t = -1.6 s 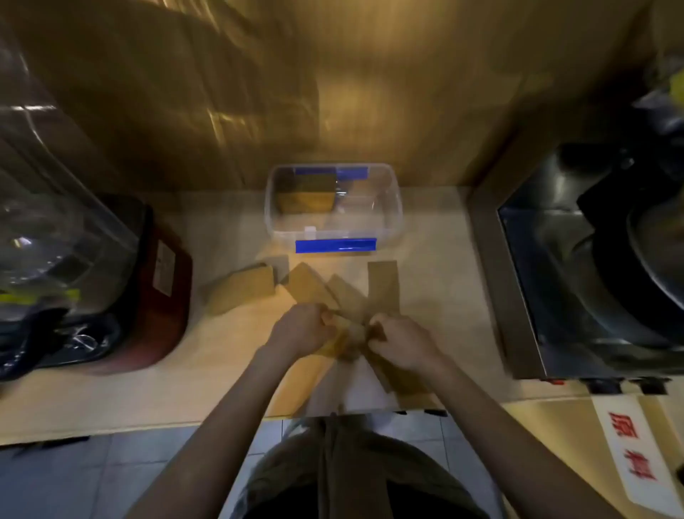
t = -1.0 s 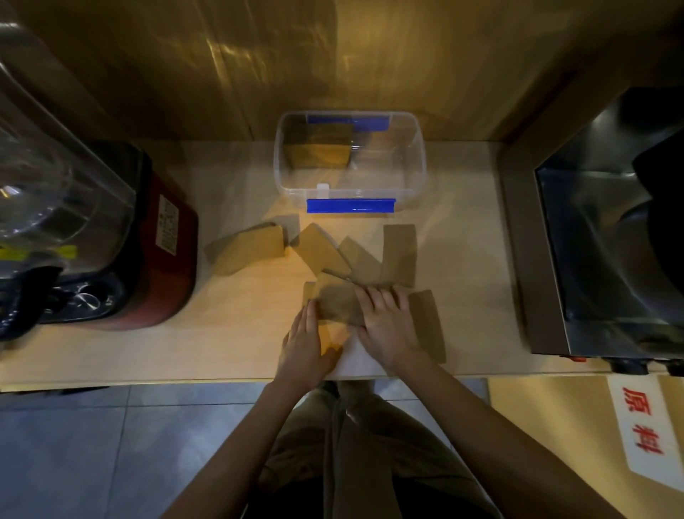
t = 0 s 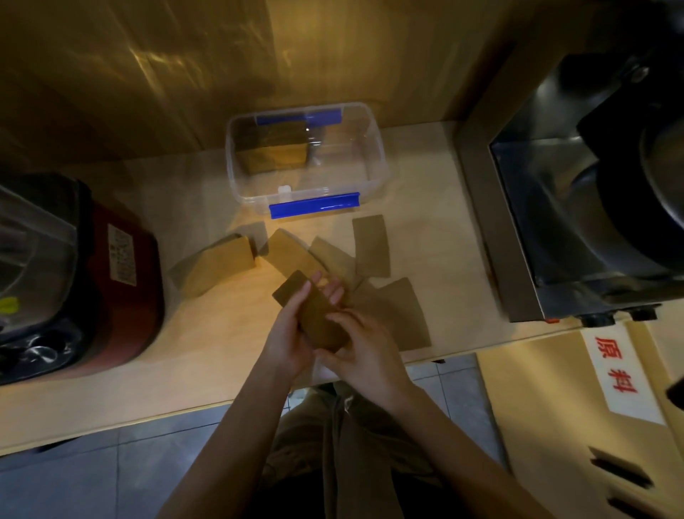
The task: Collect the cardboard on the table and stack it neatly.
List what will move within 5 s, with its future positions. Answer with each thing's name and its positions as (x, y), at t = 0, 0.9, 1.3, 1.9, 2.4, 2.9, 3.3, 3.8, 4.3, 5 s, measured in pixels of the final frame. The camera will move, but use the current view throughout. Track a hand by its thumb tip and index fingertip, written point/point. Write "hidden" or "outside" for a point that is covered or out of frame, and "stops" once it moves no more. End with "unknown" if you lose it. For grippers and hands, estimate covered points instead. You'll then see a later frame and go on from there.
small stack of brown cardboard sleeves: (311, 310) (326, 326) (327, 331) (330, 321) (325, 300) (317, 302) (316, 310) (312, 307) (300, 317) (271, 346)
brown cardboard sleeve: (404, 314) (414, 305) (409, 309) (374, 292) hidden hidden hidden hidden hidden hidden
brown cardboard sleeve: (369, 303) (384, 303) hidden hidden hidden hidden hidden hidden hidden hidden
brown cardboard sleeve: (371, 246) (371, 246) (371, 246) (371, 246) (371, 246) (371, 239) (372, 241) (339, 255) hidden hidden
left hand: (314, 283)/(327, 272) (335, 292)/(349, 292) (336, 299)/(350, 296) (329, 280)/(351, 286) (327, 273)/(343, 272) (326, 273)/(333, 273) (321, 282)/(332, 280) (300, 271)/(324, 272) (288, 290)/(315, 286) (271, 316)/(276, 314)
right hand: (314, 348)/(324, 312) (389, 342)/(404, 318) (395, 340)/(414, 321) (362, 324)/(375, 299) (327, 333)/(334, 300) (363, 261)/(370, 238) (358, 269)/(369, 242) (336, 292)/(340, 255) (309, 357)/(307, 311) (292, 283)/(298, 252)

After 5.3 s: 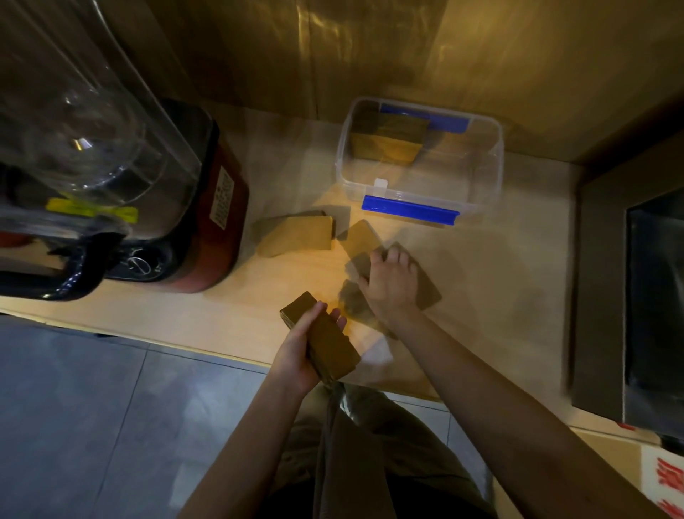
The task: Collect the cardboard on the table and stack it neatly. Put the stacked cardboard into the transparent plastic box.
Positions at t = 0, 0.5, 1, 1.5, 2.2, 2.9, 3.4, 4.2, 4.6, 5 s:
small stack of brown cardboard sleeves: (321, 337) (331, 337) (328, 344) (330, 344) (358, 316) (354, 308) (362, 299) (385, 313) (390, 302) (391, 296)
brown cardboard sleeve: (363, 248) (365, 302) (368, 307) (367, 302) hidden hidden hidden hidden hidden hidden
left hand: (328, 308)/(335, 306) (334, 305)/(345, 305) (332, 313)/(342, 312) (329, 306)/(344, 311) (365, 289)/(383, 294) (360, 277)/(372, 279) (366, 269)/(390, 276) (373, 320)/(373, 280) (365, 310)/(363, 277) (365, 301)/(353, 274)
right hand: (358, 275)/(376, 251) (372, 331)/(379, 301) (372, 335)/(380, 304) (366, 330)/(387, 302) (356, 335)/(369, 310) (406, 305)/(415, 287) (359, 315)/(372, 288) (399, 337)/(400, 311) (407, 317)/(424, 290) (413, 312)/(436, 285)

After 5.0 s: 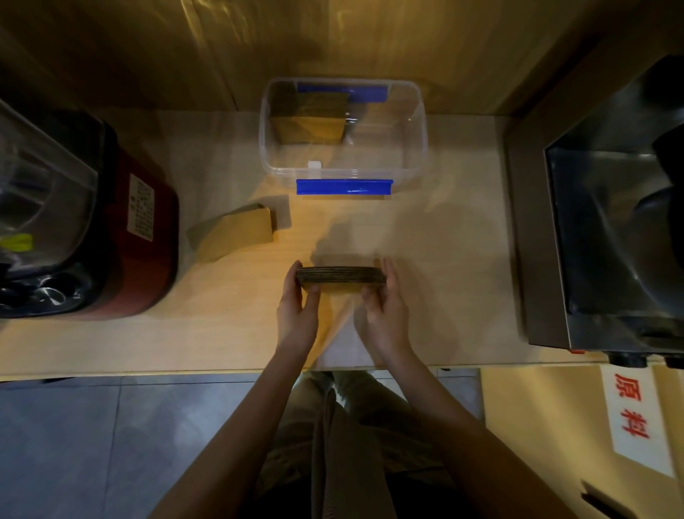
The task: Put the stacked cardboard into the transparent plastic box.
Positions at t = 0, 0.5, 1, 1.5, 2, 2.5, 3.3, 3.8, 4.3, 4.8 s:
small stack of brown cardboard sleeves: (341, 276) (339, 278) (279, 262) (231, 235) (228, 235) (233, 238) (318, 267) (321, 271) stops
left hand: (316, 286)/(299, 261) (308, 289)/(303, 268) (247, 270)/(248, 270) (200, 244)/(199, 255) (207, 243)/(183, 247) (222, 246)/(203, 240) (303, 290)/(275, 244) (305, 293)/(279, 250) (299, 292)/(277, 255) (295, 290)/(280, 253)
right hand: (365, 287)/(383, 256) (369, 286)/(372, 262) (310, 250)/(314, 240) (254, 219)/(257, 212) (255, 211)/(261, 199) (251, 227)/(254, 218) (343, 289)/(355, 250) (341, 290)/(359, 253) (340, 287)/(353, 253) (347, 290)/(351, 257)

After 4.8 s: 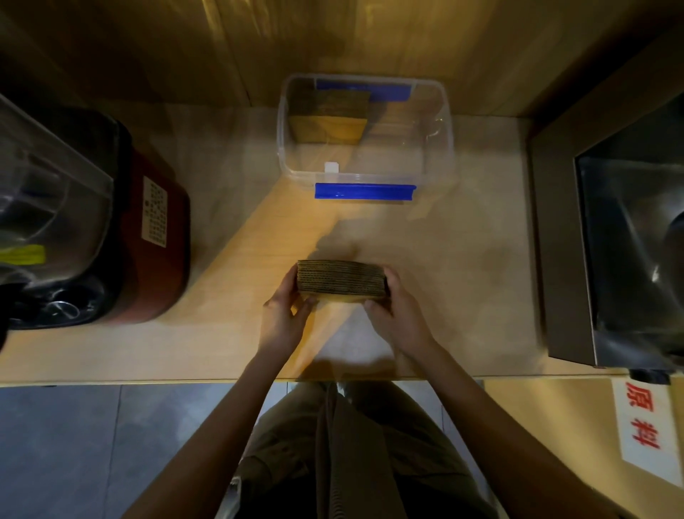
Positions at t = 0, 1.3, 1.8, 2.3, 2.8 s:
small stack of brown cardboard sleeves: (341, 280) (340, 132) (333, 141) (331, 133) (332, 134)
left hand: (313, 298)/(297, 260) (309, 149)/(301, 114) (298, 156)/(297, 107) (305, 148)/(291, 103) (312, 148)/(293, 101)
right hand: (367, 300)/(371, 265) (363, 156)/(371, 118) (347, 159)/(354, 130) (345, 145)/(350, 136) (368, 114)/(358, 124)

